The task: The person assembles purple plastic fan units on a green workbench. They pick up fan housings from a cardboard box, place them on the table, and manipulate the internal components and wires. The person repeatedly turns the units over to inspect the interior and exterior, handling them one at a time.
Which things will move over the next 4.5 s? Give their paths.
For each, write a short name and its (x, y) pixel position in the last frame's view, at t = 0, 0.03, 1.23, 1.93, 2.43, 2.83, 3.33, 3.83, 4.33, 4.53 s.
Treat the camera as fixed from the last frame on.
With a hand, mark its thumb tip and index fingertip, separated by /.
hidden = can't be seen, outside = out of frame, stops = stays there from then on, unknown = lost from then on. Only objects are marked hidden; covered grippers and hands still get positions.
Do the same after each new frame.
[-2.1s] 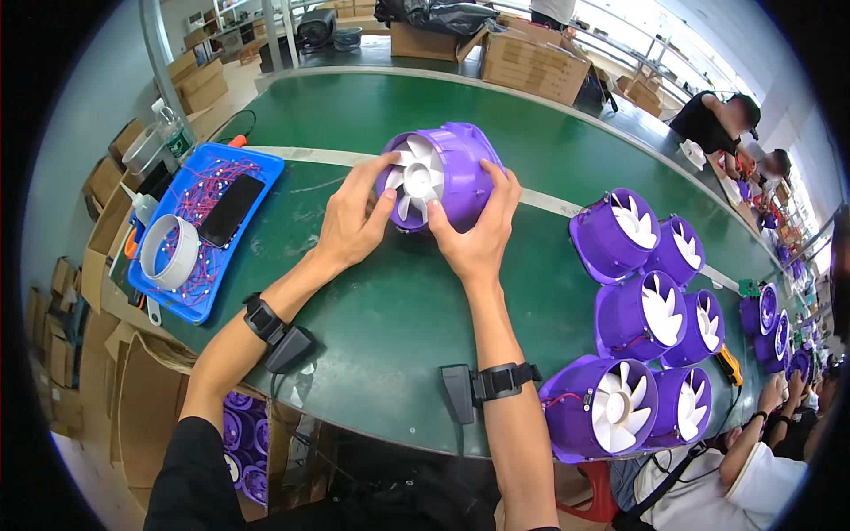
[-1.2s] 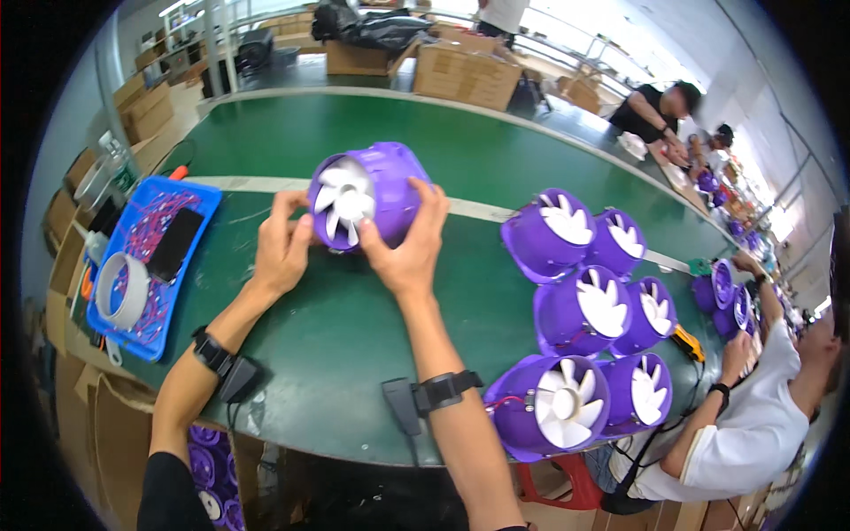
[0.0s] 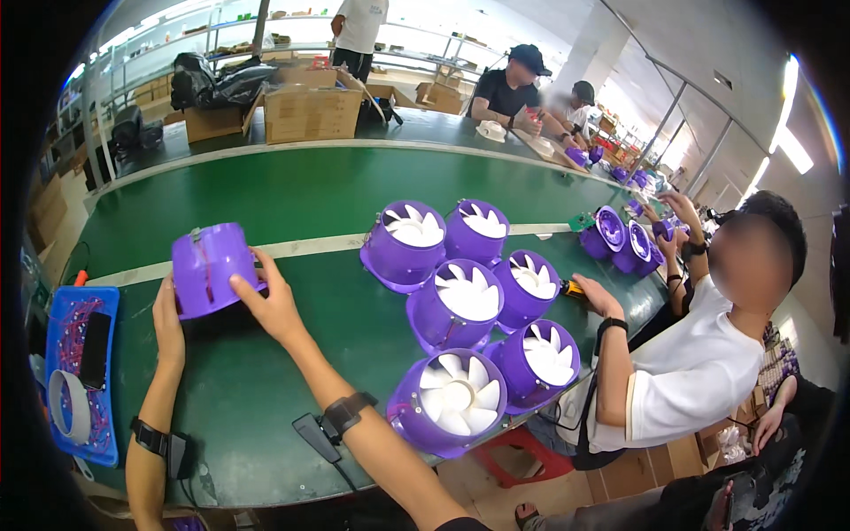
purple fan unit with white blades: (215, 269) (217, 267) (224, 280) (227, 279) (230, 276) (229, 273) (233, 270) (230, 284) (243, 258) (222, 271)
left hand: (167, 283)/(176, 266) (167, 282)/(176, 265) (184, 303)/(184, 256) (205, 307)/(192, 255) (191, 291)/(196, 258) (187, 278)/(200, 253) (205, 295)/(195, 249) (196, 300)/(199, 257) (184, 288)/(205, 264) (168, 288)/(210, 274)
right hand: (232, 280)/(248, 249) (238, 274)/(251, 250) (239, 273)/(258, 237) (251, 275)/(264, 239) (274, 256)/(262, 245) (264, 262)/(265, 238) (262, 262)/(273, 233) (233, 301)/(263, 234) (296, 248)/(256, 249) (275, 254)/(241, 259)

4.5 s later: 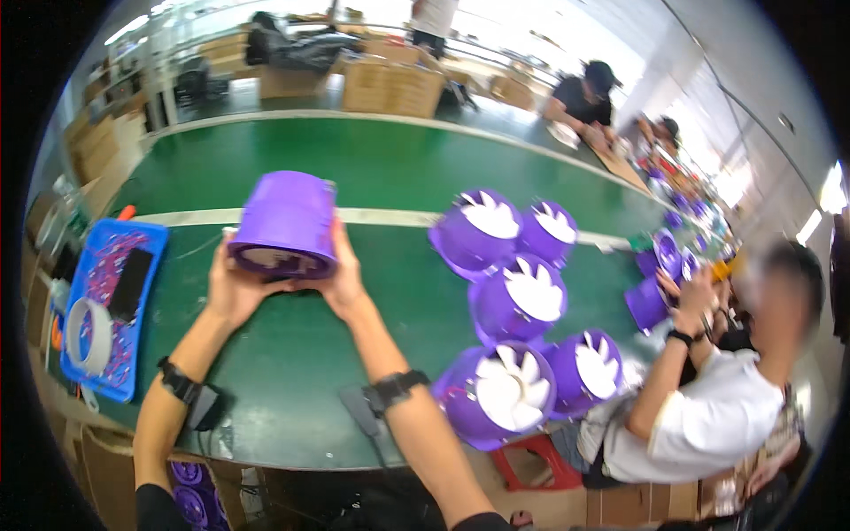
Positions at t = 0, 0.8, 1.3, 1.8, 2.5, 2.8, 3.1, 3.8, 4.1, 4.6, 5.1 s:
purple fan unit with white blades: (286, 226) (267, 213) (278, 228) (293, 232) (300, 223) (297, 230) (278, 244) (276, 243) (279, 242) (281, 232) (291, 239)
left hand: (223, 235)/(270, 227) (214, 226)/(240, 215) (241, 239)/(235, 206) (244, 226)/(258, 214) (245, 235)/(269, 213) (242, 232)/(267, 214) (232, 239)/(258, 227) (225, 233)/(244, 218) (222, 230)/(239, 218) (223, 233)/(240, 216) (250, 253)/(249, 206)
right hand: (346, 218)/(306, 218) (316, 221)/(329, 195) (281, 239)/(323, 205) (313, 227)/(332, 204) (342, 219)/(323, 215) (335, 224)/(324, 211) (300, 239)/(313, 207) (289, 249)/(318, 200) (301, 237)/(316, 201) (327, 216)/(317, 201) (332, 221)/(336, 197)

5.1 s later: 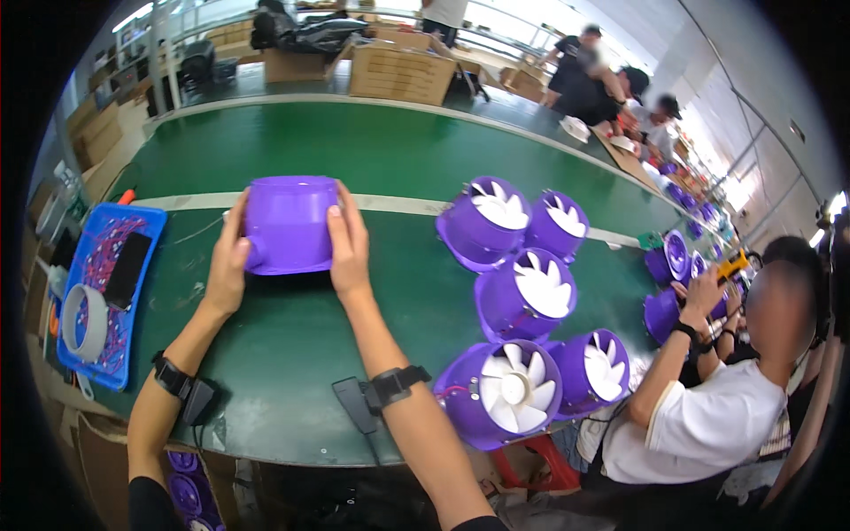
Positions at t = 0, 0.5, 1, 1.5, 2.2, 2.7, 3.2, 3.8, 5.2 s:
purple fan unit with white blades: (291, 226) (284, 229) (286, 230) (284, 228) (286, 226) (285, 230) (273, 232) (281, 231) (313, 213)
left hand: (246, 239)/(249, 191) (281, 247)/(242, 192) (277, 243)/(243, 190) (260, 234)/(241, 187) (237, 222)/(243, 193) (153, 261)/(169, 219) outside outside (245, 145)/(245, 130)
right hand: (333, 207)/(338, 183) (292, 236)/(326, 181) (320, 228)/(329, 180) (277, 250)/(331, 181) (290, 235)/(331, 182) (284, 244)/(328, 183) (270, 253)/(312, 186) (281, 247)/(326, 184) (340, 214)/(356, 189)

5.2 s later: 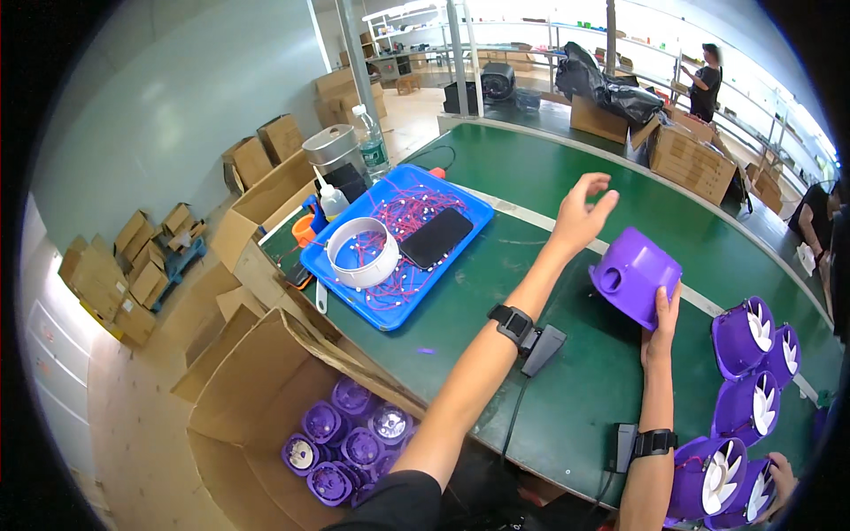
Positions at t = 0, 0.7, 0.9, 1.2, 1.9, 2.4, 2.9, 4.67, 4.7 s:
purple fan unit with white blades: (637, 276) (642, 292) (631, 298) (634, 295) (603, 277) (628, 279) (625, 273) (637, 273) (636, 273)
left hand: (612, 195)/(608, 181) (617, 271)/(619, 253) (602, 276)/(606, 260) (603, 272)/(608, 260) (564, 253)/(572, 247) (600, 258)/(597, 248) (580, 236)/(597, 240) (589, 237)/(611, 247) (589, 238)/(611, 248)
right hand: (665, 288)/(671, 270) (664, 313)/(679, 290) (650, 320)/(671, 299) (648, 315)/(671, 290) (618, 291)/(653, 266) (670, 285)/(670, 268) (669, 283)/(674, 264) (683, 286)/(675, 267) (682, 287)/(673, 268)

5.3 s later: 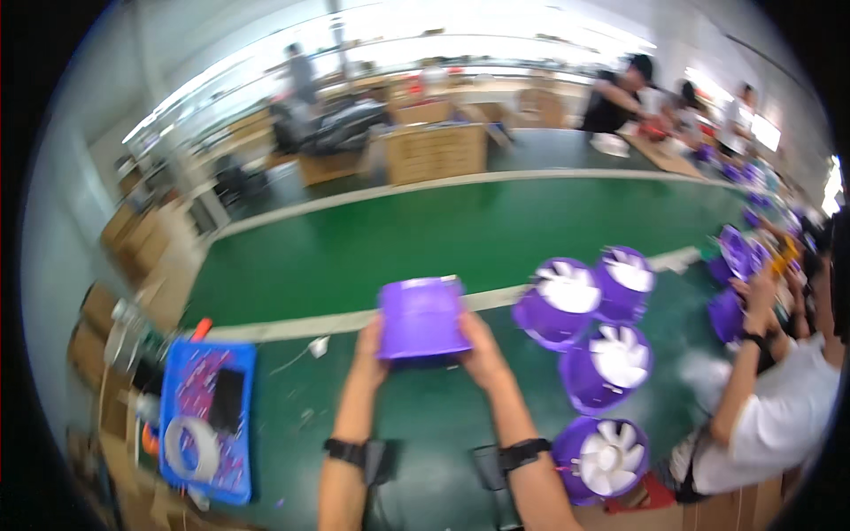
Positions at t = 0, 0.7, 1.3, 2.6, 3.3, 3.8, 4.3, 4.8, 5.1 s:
purple fan unit with white blades: (424, 319) (433, 315) (417, 325) (413, 326) (414, 325) (412, 323) (413, 323) (414, 318) (435, 295)
left hand: (373, 317)/(391, 308) (384, 304)/(411, 313) (370, 314)/(388, 298) (360, 309)/(386, 304) (362, 308)/(387, 305) (362, 306)/(391, 305) (359, 308)/(387, 305) (369, 306)/(371, 300) (423, 332)/(394, 284)
right hand: (462, 316)/(446, 309) (476, 314)/(455, 301) (440, 336)/(453, 290) (473, 306)/(459, 292) (419, 346)/(456, 282) (419, 343)/(449, 281) (446, 315)/(451, 282) (445, 314)/(456, 279) (474, 301)/(482, 275)

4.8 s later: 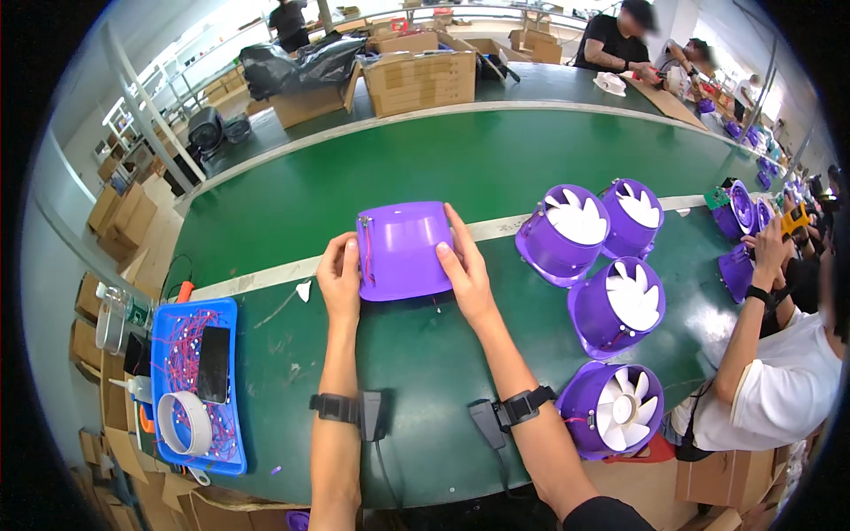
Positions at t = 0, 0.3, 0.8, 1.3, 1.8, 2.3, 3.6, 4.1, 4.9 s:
purple fan unit with white blades: (404, 251) (426, 223) (429, 242) (391, 224) (404, 200) (406, 179) (375, 211) (381, 210) (370, 198)
left hand: (353, 240)/(355, 234) (414, 264)/(379, 213) (351, 247)/(399, 235) (335, 249)/(365, 221) (400, 238)/(328, 155) (438, 251)/(313, 121) (305, 182)/(312, 179) (317, 185)/(322, 185) (260, 186)/(299, 183)
right hand: (438, 244)/(449, 205) (471, 228)/(478, 201) (490, 234)/(459, 220) (387, 220)/(417, 143) (424, 207)/(449, 113) (440, 197)/(480, 84) (384, 217)/(418, 143) (391, 212)/(420, 148) (418, 196)/(433, 131)

